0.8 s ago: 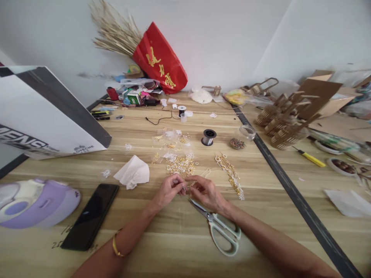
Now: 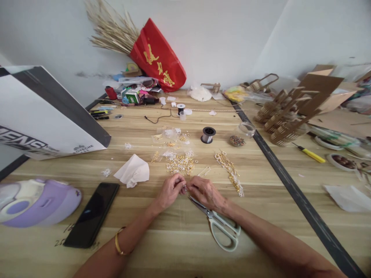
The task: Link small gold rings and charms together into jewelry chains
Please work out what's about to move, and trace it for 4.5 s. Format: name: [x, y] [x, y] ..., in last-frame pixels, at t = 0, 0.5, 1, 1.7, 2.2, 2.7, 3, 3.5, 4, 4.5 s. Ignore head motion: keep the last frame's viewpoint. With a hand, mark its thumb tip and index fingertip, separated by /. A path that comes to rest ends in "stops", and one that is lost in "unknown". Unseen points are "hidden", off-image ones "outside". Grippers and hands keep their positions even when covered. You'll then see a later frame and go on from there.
left hand: [188, 182]/[185, 186] [189, 183]/[187, 186] [191, 185]/[189, 189] [191, 187]/[191, 186] [190, 188]/[189, 189] [191, 187]/[189, 189] [192, 185]/[191, 188] [193, 187]/[187, 189] stops
right hand: [190, 188]/[188, 193] [189, 187]/[190, 189] [189, 189]/[191, 190] [190, 184]/[192, 187] [189, 185]/[192, 189] [191, 183]/[192, 187] [191, 182]/[192, 185] [191, 185]/[192, 190] stops

